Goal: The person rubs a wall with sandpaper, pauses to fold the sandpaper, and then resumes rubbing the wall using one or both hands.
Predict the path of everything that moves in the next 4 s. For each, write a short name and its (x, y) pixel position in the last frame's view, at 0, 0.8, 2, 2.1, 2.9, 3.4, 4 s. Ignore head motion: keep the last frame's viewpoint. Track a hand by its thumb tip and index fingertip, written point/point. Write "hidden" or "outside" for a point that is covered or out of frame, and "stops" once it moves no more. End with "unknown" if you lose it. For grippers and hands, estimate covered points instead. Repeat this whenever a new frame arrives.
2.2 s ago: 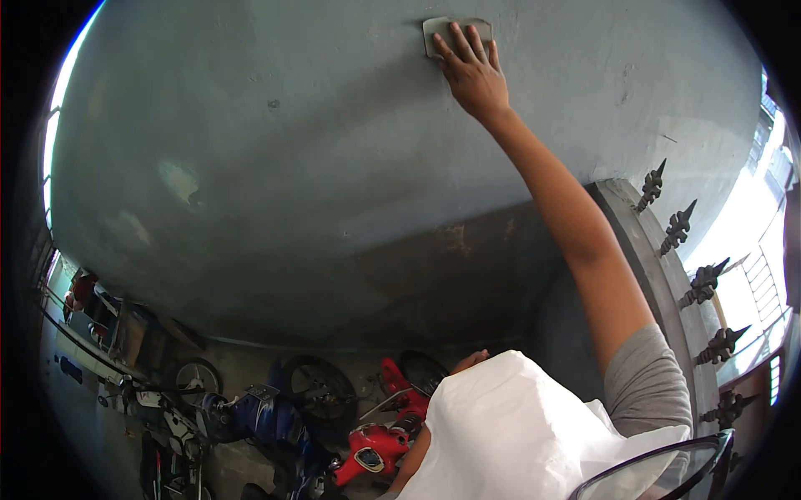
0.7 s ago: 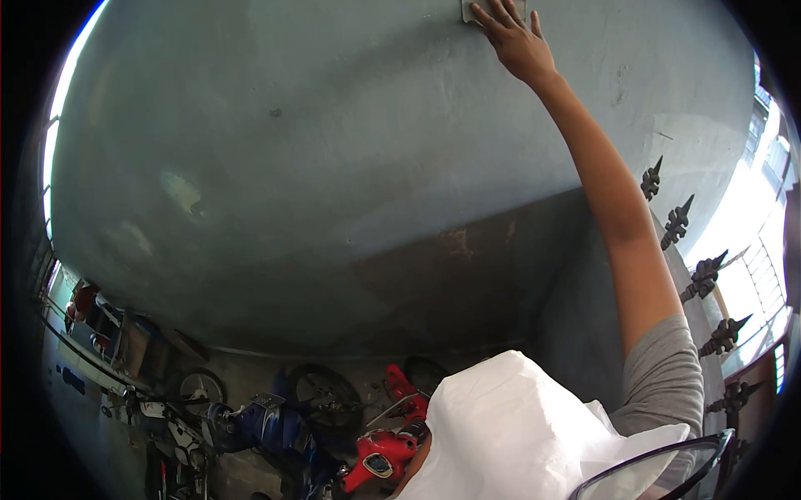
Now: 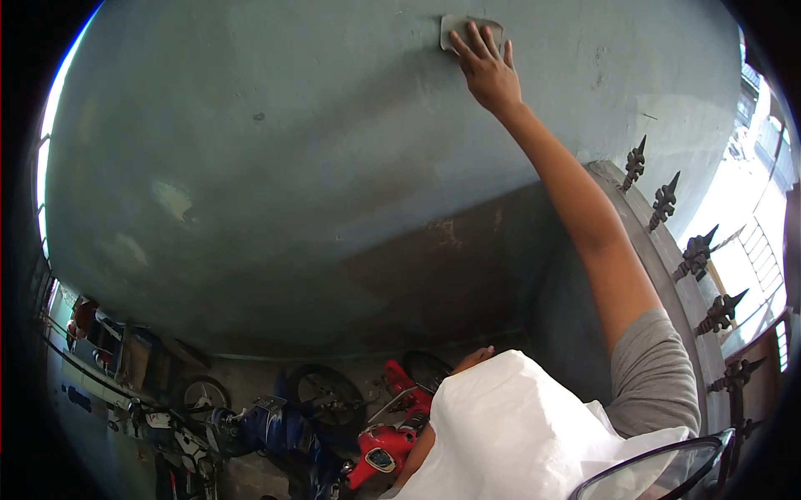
gray sandpaper sheet: (471, 34) outside (454, 1) (444, 36) (439, 113) (457, 114) (497, 98)
right hand: (461, 55)/(452, 29) (464, 24)/outside (443, 27)/(439, 2) (435, 61)/(426, 36) (437, 136)/(425, 110) (451, 138)/(445, 113) (479, 118)/(485, 92)

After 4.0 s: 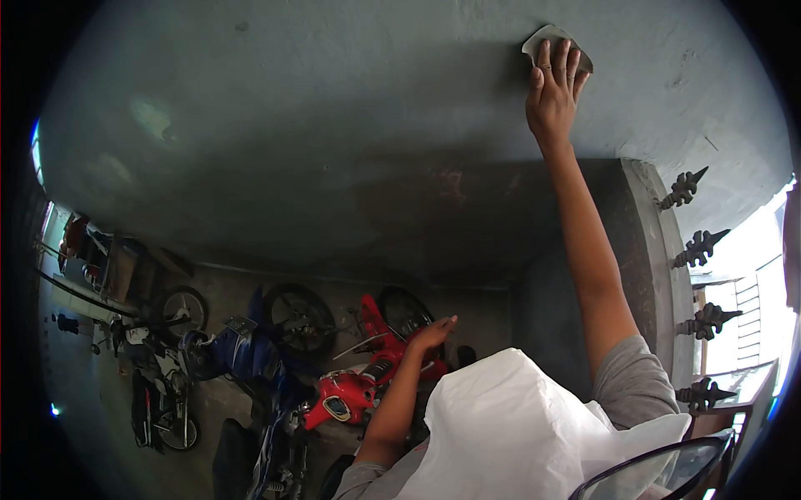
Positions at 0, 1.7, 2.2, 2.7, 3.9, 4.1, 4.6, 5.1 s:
gray sandpaper sheet: (557, 52) (563, 9) outside hidden outside outside outside outside
right hand: (528, 69)/(543, 40) (528, 15)/outside outside unknown

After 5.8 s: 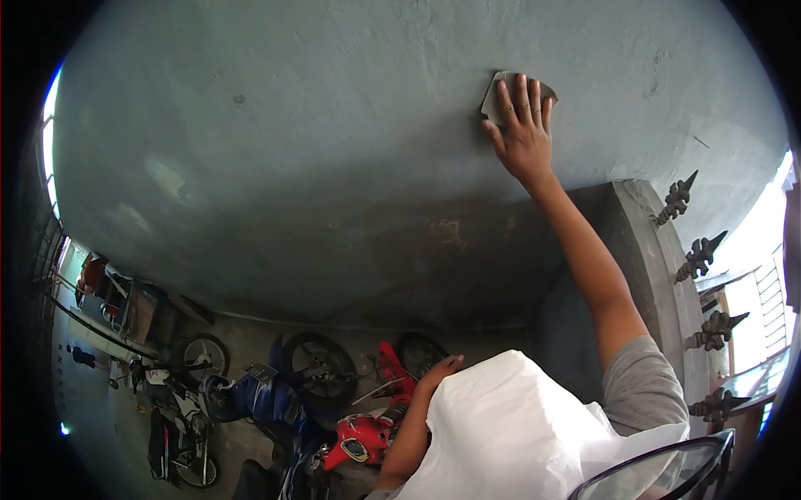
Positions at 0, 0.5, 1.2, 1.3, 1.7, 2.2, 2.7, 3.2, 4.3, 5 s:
gray sandpaper sheet: (518, 96) (533, 41) (537, 109) (536, 116) (533, 150) (534, 79) (538, 89) (543, 14) (545, 30) (521, 69)
right hand: (485, 120)/(499, 82) (507, 60)/(511, 23) (518, 130)/(515, 93) (523, 138)/(516, 101) (529, 166)/(511, 142) (529, 102)/(509, 75) (534, 107)/(513, 81) (537, 12)/outside (542, 59)/(520, 28) (516, 98)/(496, 66)

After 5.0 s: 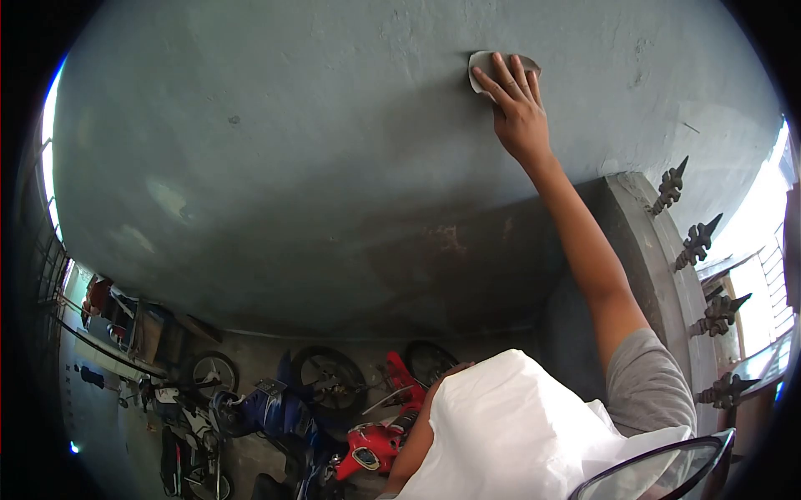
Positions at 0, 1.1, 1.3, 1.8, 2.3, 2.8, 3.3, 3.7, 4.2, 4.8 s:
gray sandpaper sheet: (502, 72) (477, 65) (480, 125) (468, 125) (464, 133) (457, 135) (457, 134) (446, 110) (453, 108) (475, 117)
right hand: (500, 102)/(477, 72) (484, 98)/(452, 66) (485, 138)/(458, 111) (477, 142)/(447, 116) (464, 151)/(440, 125) (456, 155)/(434, 129) (460, 155)/(435, 129) (447, 138)/(425, 110) (453, 141)/(432, 111) (475, 145)/(457, 118)

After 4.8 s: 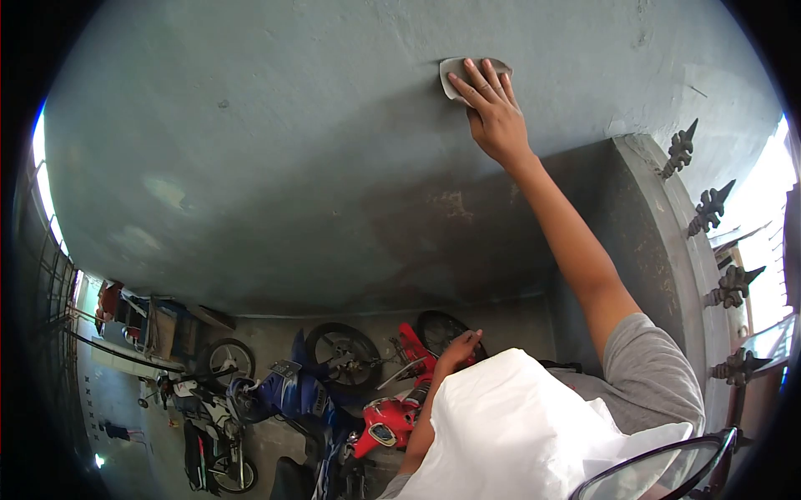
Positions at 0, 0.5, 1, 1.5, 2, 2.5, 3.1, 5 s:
gray sandpaper sheet: (473, 77) (490, 104) (504, 128) (502, 150) (481, 152) (455, 125) (491, 85) hidden

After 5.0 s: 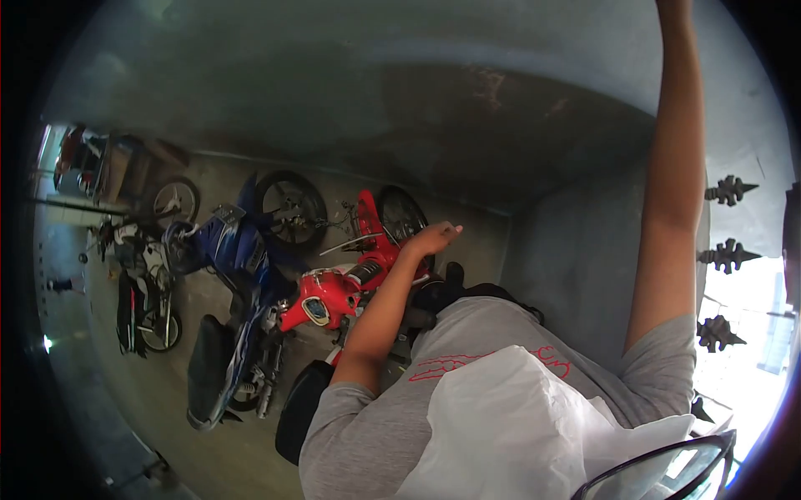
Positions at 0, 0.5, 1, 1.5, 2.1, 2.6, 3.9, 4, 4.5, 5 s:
left hand: (462, 228)/(451, 237) (471, 236)/(458, 241) (470, 245)/(462, 244) (462, 247)/(454, 247) (457, 249)/(450, 249) (457, 253)/(451, 251) (493, 219)/(491, 207) (523, 153)/(521, 131) unknown

